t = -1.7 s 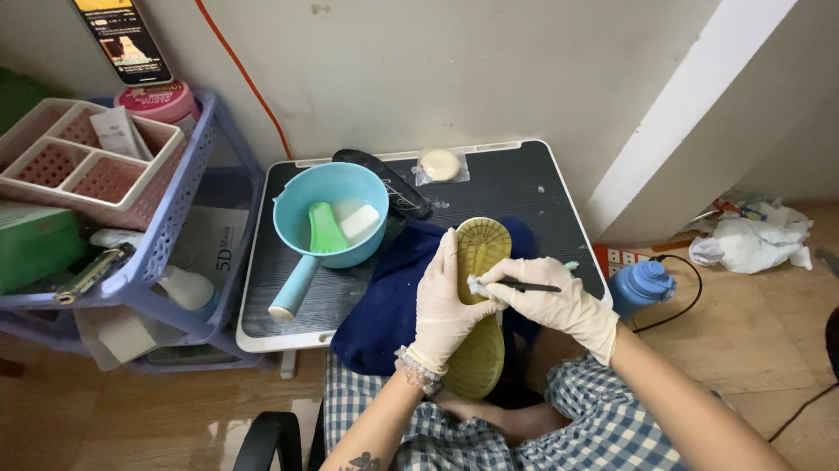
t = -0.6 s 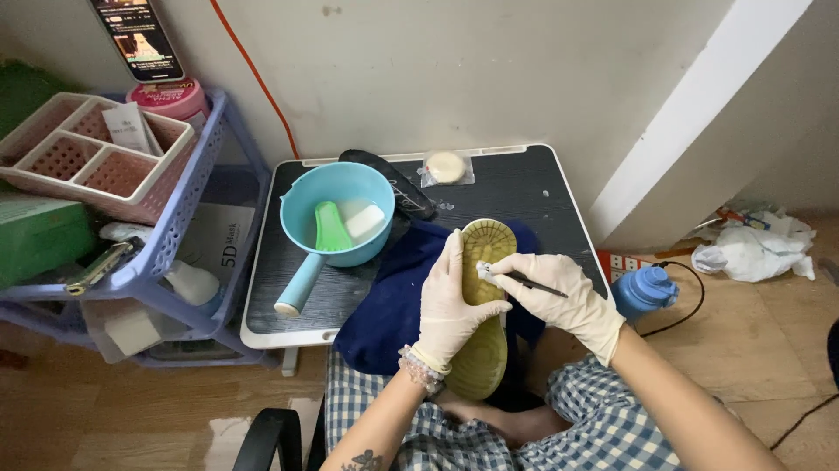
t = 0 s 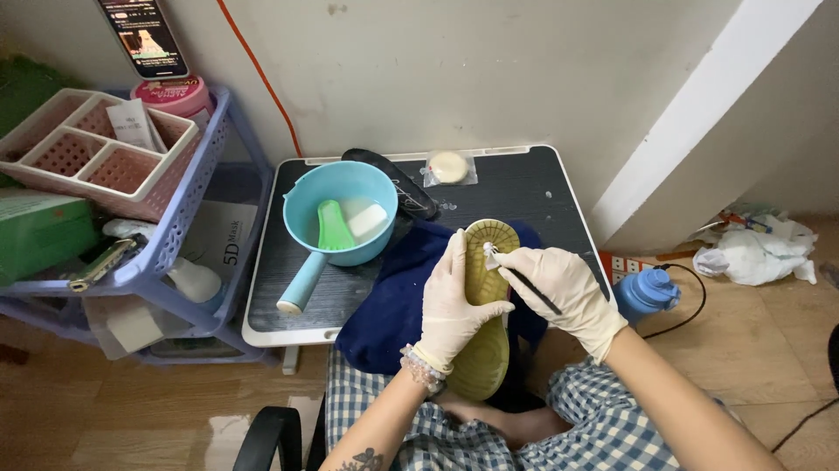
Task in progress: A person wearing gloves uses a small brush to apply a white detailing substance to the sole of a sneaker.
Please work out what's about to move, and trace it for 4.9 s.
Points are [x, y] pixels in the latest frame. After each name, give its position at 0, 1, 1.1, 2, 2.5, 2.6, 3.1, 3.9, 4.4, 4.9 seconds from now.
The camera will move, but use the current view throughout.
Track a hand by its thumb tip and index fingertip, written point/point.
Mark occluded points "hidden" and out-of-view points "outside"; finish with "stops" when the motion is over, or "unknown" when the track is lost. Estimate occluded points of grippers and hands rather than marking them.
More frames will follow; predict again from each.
thin black tweezers: [526, 283] [515, 302] [518, 296] [537, 271] [539, 249] [543, 244] [548, 254] [543, 268] [534, 289] [541, 280]
right hand: [500, 269]/[495, 268] [491, 291]/[492, 282] [496, 286]/[494, 278] [500, 265]/[506, 273] [506, 241]/[505, 253] [509, 235]/[507, 249] [510, 241]/[506, 251] [503, 257]/[502, 258] [496, 279]/[498, 262] [500, 274]/[496, 263]

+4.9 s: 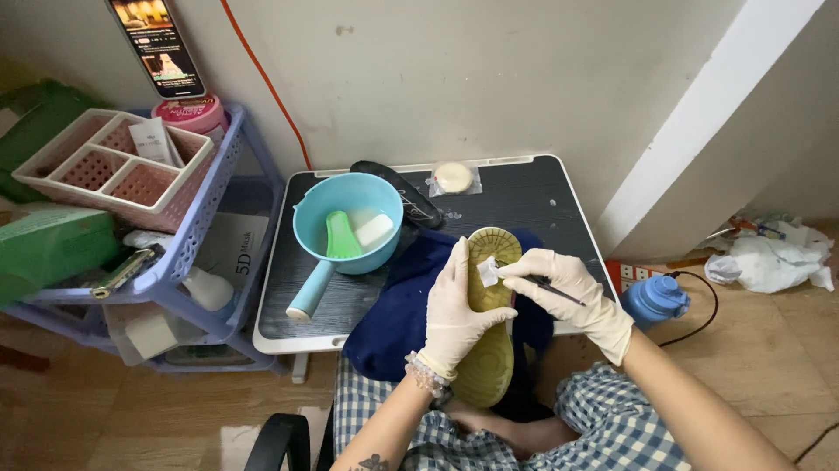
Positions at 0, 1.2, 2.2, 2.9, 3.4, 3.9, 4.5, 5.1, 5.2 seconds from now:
thin black tweezers: [541, 285] [522, 298] [533, 284] [549, 261] stops
small white cotton wad: [488, 271] [487, 267] [494, 264] [496, 259] stops
right hand: [501, 280]/[497, 269] [505, 289]/[495, 280] [497, 277]/[489, 276] [513, 249]/[511, 255] [510, 249]/[506, 253] [508, 252]/[504, 255] stops

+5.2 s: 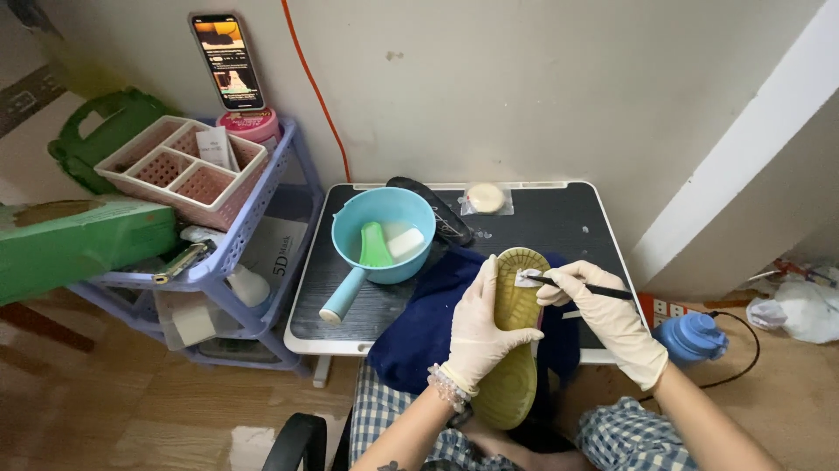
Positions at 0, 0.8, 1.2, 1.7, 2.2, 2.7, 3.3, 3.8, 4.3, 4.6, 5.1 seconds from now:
right hand: [541, 278]/[535, 277] [558, 272]/[548, 279] [555, 273]/[547, 280] [556, 272]/[547, 281] [554, 277]/[544, 286] [545, 280]/[539, 286] [545, 278]/[541, 284] [539, 282]/[535, 287] [543, 275]/[537, 281] [534, 283]/[531, 289] [544, 275]/[539, 283]

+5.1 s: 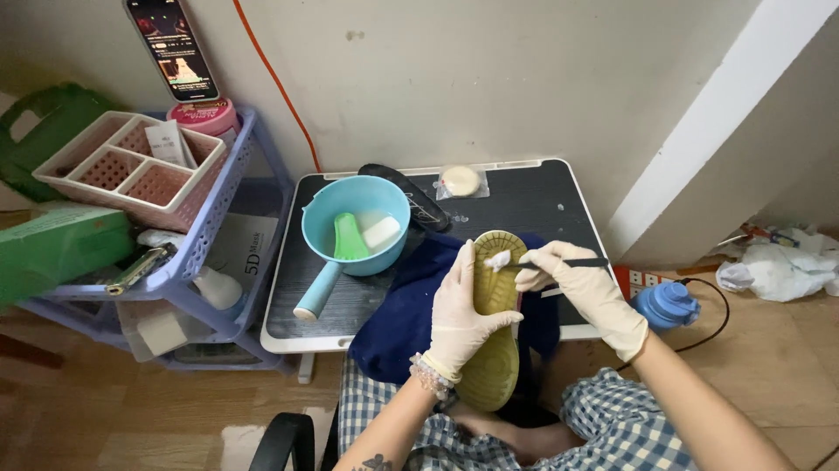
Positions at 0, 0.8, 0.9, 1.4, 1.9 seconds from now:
white sneaker with yellowish rubber sole: [493, 321] [494, 321] [493, 318] [497, 219] [484, 226]
thin black tweezers: [557, 263] [570, 268] [560, 268] [599, 252] [552, 284]
small white cotton wad: [497, 260] [512, 269] [493, 303] [506, 209] hidden
left hand: [524, 322]/[466, 237] [522, 320]/[467, 235] [519, 316]/[468, 233] [513, 220]/[493, 139] [520, 206]/[533, 184]
right hand: [519, 258]/[516, 266] [533, 262]/[530, 244] [527, 267]/[524, 246] [573, 235]/[572, 225] [551, 278]/[560, 246]

